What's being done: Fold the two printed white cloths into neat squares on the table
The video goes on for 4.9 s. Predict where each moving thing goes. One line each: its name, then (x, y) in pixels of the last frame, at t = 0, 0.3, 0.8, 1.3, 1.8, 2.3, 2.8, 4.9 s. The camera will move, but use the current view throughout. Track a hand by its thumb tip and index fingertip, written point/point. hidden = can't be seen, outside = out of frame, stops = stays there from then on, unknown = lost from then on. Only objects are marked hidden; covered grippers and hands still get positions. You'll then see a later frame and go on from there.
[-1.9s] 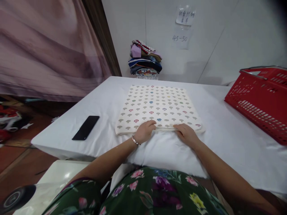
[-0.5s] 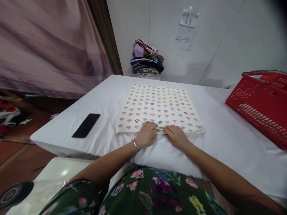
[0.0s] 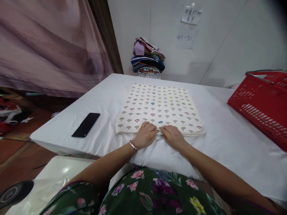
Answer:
left hand: (154, 134)/(159, 133) (155, 134)/(157, 134) (139, 129)/(141, 129) (118, 132)/(126, 129) (113, 133)/(120, 130) (132, 124)/(132, 116) (131, 122)/(130, 114) (137, 99)/(134, 95)
right hand: (163, 134)/(160, 129) (161, 135)/(159, 133) (159, 136)/(156, 134) (158, 136)/(154, 135) (155, 136)/(152, 135) (154, 136)/(152, 135) (176, 116)/(179, 110) (185, 108)/(184, 105)

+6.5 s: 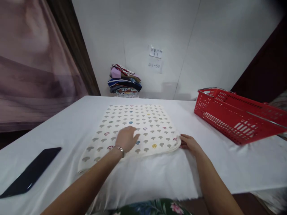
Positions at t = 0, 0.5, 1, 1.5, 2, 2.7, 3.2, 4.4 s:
left hand: (139, 134)/(137, 132) (180, 142)/(177, 140) (173, 138)/(173, 140) (177, 139)/(177, 140) (181, 142)/(179, 140) (177, 147)/(179, 141) (177, 145)/(178, 140) (129, 153)/(136, 148)

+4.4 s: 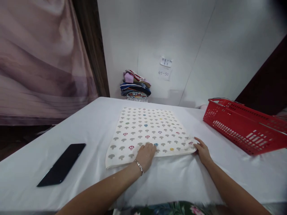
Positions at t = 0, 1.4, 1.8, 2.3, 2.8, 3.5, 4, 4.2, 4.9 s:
white mushroom-print cloth: (150, 130) (151, 132) (152, 133) (154, 132) (155, 133) (154, 135) (150, 134) stops
left hand: (150, 153)/(155, 149) (151, 162)/(154, 155) (133, 159)/(139, 156) (112, 164)/(118, 158) (111, 164)/(117, 156) (111, 172)/(116, 161) (198, 166)/(192, 152) (194, 156)/(193, 153) (198, 157)/(198, 157)
right hand: (194, 144)/(194, 138) (194, 147)/(195, 144) (193, 146)/(192, 140) (193, 147)/(193, 140) (193, 145)/(192, 139) (199, 154)/(198, 148) (199, 147)/(198, 142) (200, 148)/(199, 145) (202, 153)/(201, 149)

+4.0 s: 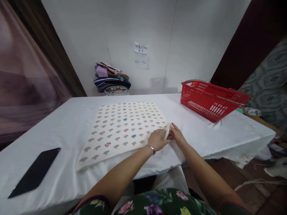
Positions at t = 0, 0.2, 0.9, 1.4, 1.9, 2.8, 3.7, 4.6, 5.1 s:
left hand: (169, 141)/(166, 131) (167, 134)/(167, 132) (169, 135)/(171, 135) (167, 132)/(168, 137) (171, 136)/(171, 134) (165, 142)/(168, 139) (132, 141)/(137, 136) (112, 153)/(117, 146) (98, 158)/(103, 156)
right hand: (171, 126)/(171, 123) (172, 127)/(173, 125) (173, 130)/(174, 128) (172, 131)/(173, 126) (174, 132)/(174, 126) (174, 136)/(173, 129) (174, 135)/(169, 132) (166, 139)/(163, 135) (172, 146)/(167, 141)

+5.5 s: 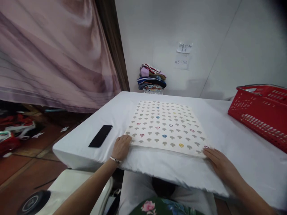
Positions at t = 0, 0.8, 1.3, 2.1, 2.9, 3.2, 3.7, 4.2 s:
left hand: (127, 143)/(131, 142) (135, 145)/(141, 139) (153, 144)/(158, 142) (164, 147)/(166, 148) (164, 147)/(165, 146) (164, 149)/(165, 149) (164, 147)/(164, 147) (163, 145)/(166, 145)
right hand: (211, 159)/(202, 153) (199, 155)/(191, 149) (183, 148)/(178, 143) (181, 147)/(175, 141) (178, 150)/(174, 146) (174, 150)/(172, 146) stops

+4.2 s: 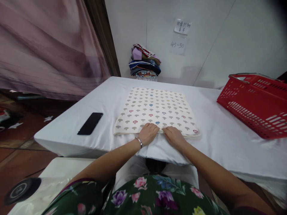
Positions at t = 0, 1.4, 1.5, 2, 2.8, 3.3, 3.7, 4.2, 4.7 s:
left hand: (156, 131)/(158, 130) (120, 129)/(127, 124) (119, 129)/(125, 127) (113, 134)/(120, 134) (154, 133)/(157, 132) (154, 130)/(156, 127) (155, 133)/(158, 130) (175, 135)/(172, 135) (173, 130)/(171, 129)
right hand: (165, 134)/(162, 130) (165, 137)/(159, 133) (166, 137)/(159, 133) (165, 138)/(158, 134) (171, 136)/(167, 131) (197, 136)/(193, 130) (196, 135)/(192, 131) (195, 140)/(190, 134) (192, 130)/(190, 133)

